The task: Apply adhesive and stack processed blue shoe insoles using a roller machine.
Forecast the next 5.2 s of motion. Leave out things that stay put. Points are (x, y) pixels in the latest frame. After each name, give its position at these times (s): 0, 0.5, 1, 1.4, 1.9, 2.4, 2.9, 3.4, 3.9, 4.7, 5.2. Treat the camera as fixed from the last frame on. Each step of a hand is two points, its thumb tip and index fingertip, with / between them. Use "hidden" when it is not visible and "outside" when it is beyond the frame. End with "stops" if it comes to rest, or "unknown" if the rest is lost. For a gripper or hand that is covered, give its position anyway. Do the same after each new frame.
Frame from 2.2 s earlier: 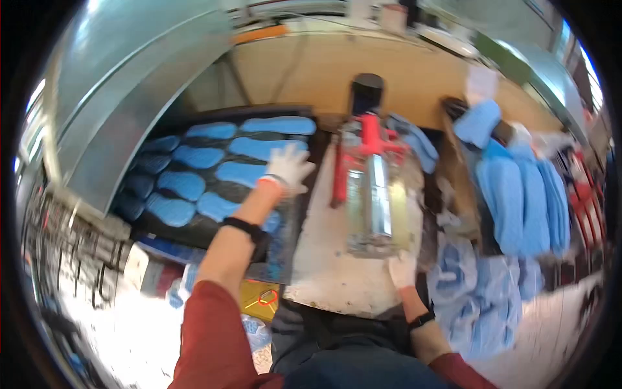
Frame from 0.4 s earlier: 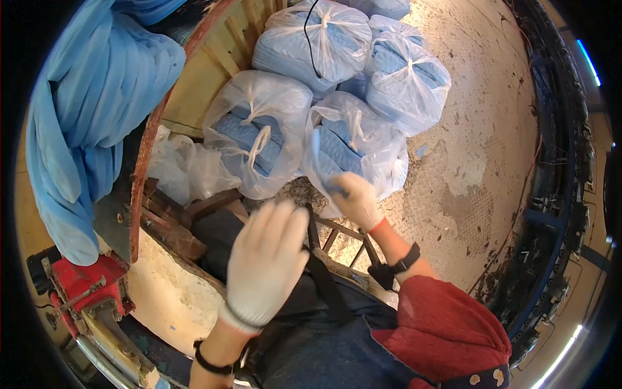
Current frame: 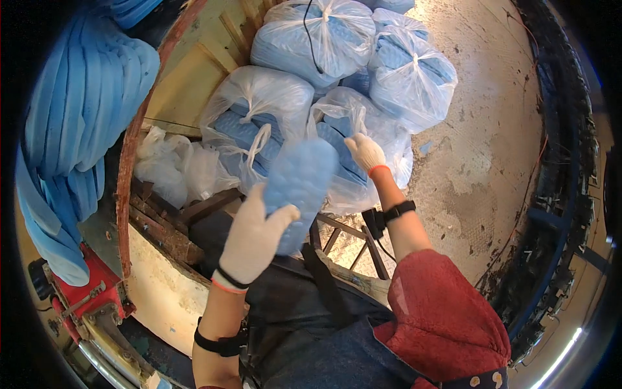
bunch of blue insoles: (296, 193) (254, 227) (283, 226) (238, 245) (188, 343) (184, 360) (179, 347) stops
bunch of blue insoles: hidden (331, 145) (330, 139) (271, 221) (205, 332) (196, 351) hidden hidden hidden hidden hidden
bunch of blue insoles: hidden hidden hidden hidden hidden hidden (336, 147) (250, 212) (226, 280) (223, 278) (266, 316)
bunch of blue insoles: hidden hidden hidden hidden hidden hidden hidden hidden (336, 150) (352, 153) (316, 337)
left hand: (290, 210)/(286, 190) (235, 220)/(235, 198) (259, 221)/(259, 192) (235, 266)/(225, 228) (163, 336)/(172, 318) (167, 352)/(168, 345) (159, 342)/(147, 341) (241, 314)/(213, 265) (223, 297)/(214, 270) (240, 309)/(229, 280) (302, 346)/(286, 337)
right hand: (344, 144)/(352, 142) (346, 165)/(351, 154) (351, 177)/(365, 161) (287, 296)/(271, 244) (337, 162)/(344, 158) (330, 182)/(327, 177) (344, 162)/(348, 161) (297, 245)/(287, 220) (346, 182)/(350, 177) (385, 178)/(393, 167) (335, 332)/(308, 329)

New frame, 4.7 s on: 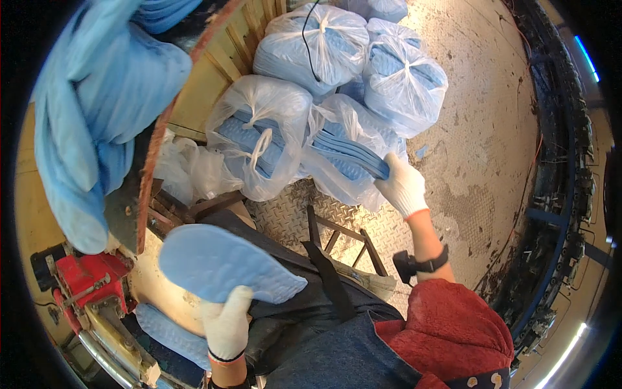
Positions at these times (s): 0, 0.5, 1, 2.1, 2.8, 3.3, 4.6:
bunch of blue insoles: (228, 265) (263, 310) (207, 321) (208, 295) (193, 312) stops
bunch of blue insoles: (350, 156) (314, 309) (224, 332) (213, 280) hidden hidden hidden
blue foam insole: hidden hidden hidden hidden (126, 344) (129, 349) (176, 388)
left hand: (244, 293)/(234, 266) (302, 323)/(286, 312) (186, 317)/(186, 285) (181, 286)/(172, 277) (132, 348)/(110, 332) (138, 359)/(119, 342) outside/(151, 383)
right hand: (381, 178)/(388, 167) (331, 305)/(307, 296) (213, 274)/(202, 245) (191, 278)/(171, 237) (182, 300)/(172, 296) (184, 296)/(174, 293) outside/(186, 381)

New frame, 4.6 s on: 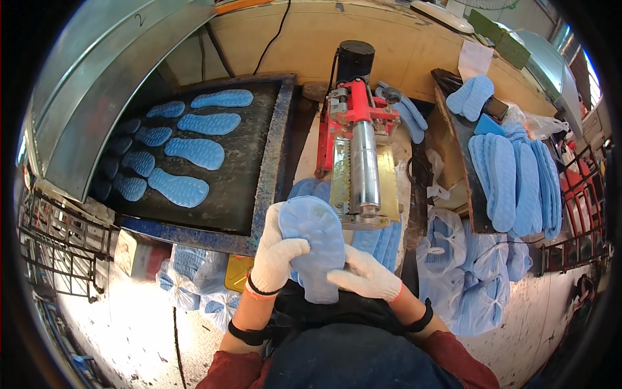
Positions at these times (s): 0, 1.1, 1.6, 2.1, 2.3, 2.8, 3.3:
left hand: (301, 246)/(295, 206) (282, 196)/(278, 186) (285, 190)/(279, 179) (279, 197)/(273, 187) (278, 195)/(274, 181) (266, 198)/(265, 185) (272, 194)/(266, 180)

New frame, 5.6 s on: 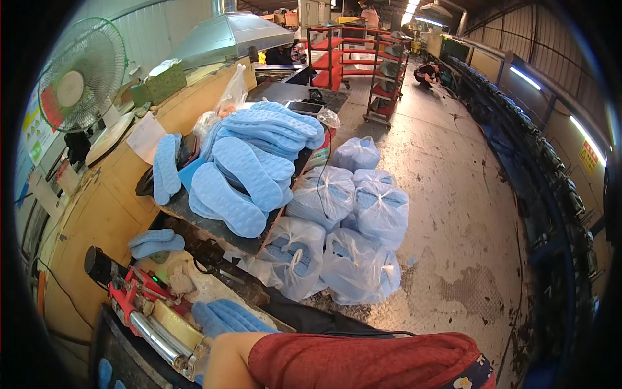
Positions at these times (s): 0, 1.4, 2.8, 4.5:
blue foam insole: hidden hidden (168, 328) outside
left hand: outside/(168, 386) outside/(171, 388) outside/(128, 369) outside

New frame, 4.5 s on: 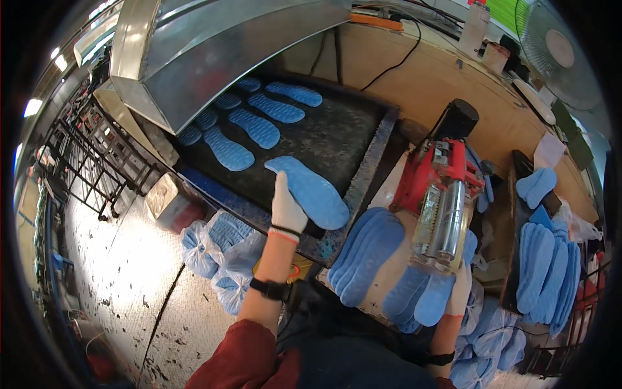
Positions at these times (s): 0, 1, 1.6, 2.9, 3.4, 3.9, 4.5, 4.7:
blue foam insole: (309, 192) (278, 174) stops
blue foam insole: (440, 287) (459, 230) (419, 219) (314, 153) (301, 148) stops
blue foam insole: hidden hidden hidden hidden (451, 266) (443, 225) (439, 225) (428, 219)
left hand: (299, 183)/(302, 174) (436, 198)/(443, 170) (389, 208)/(400, 202) (296, 136)/(308, 137) (314, 191)/(321, 178) (362, 214)/(371, 196) (421, 209)/(424, 181) (407, 199)/(411, 183)
right hand: (457, 262)/(455, 250) (461, 279)/(457, 277) outside (410, 269)/(424, 255) (446, 273)/(451, 262) (465, 257)/(481, 239) (439, 273)/(429, 274) (428, 273)/(422, 275)

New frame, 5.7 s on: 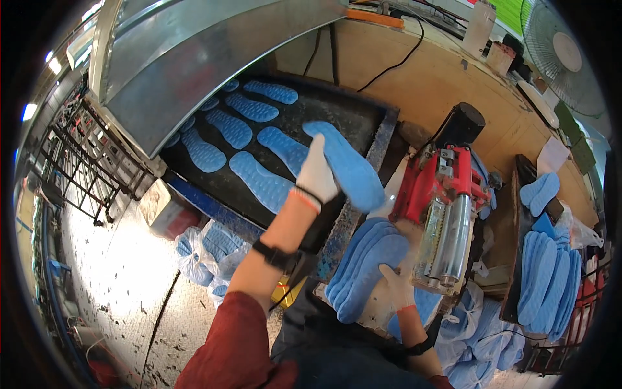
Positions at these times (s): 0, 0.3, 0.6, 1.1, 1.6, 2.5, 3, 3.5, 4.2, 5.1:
blue foam insole: hidden hidden hidden hidden hidden hidden hidden hidden (416, 202) (380, 281)
blue foam insole: (345, 165) (325, 134) (314, 135) (293, 125) stops
blue foam insole: (373, 276) (393, 287) (467, 274) (469, 236) (464, 238) (387, 260) (317, 106) (342, 113) stops
left hand: (321, 137)/(342, 137) (310, 113)/(310, 113) (308, 124)/(310, 113) (323, 236)/(331, 212) (418, 194)/(421, 170) (368, 243)/(390, 247) (316, 96)/(330, 99) (334, 132)/(352, 135) (402, 216)/(414, 194) (376, 281)/(403, 265)
right hand: (378, 271)/(396, 260) (399, 286)/(407, 271) (468, 279)/(475, 264) (473, 257)/(481, 239) (435, 278)/(433, 277) (421, 280)/(427, 270) (439, 291)/(433, 277) (429, 284)/(438, 279) (429, 284)/(423, 281) (406, 321)/(402, 303)

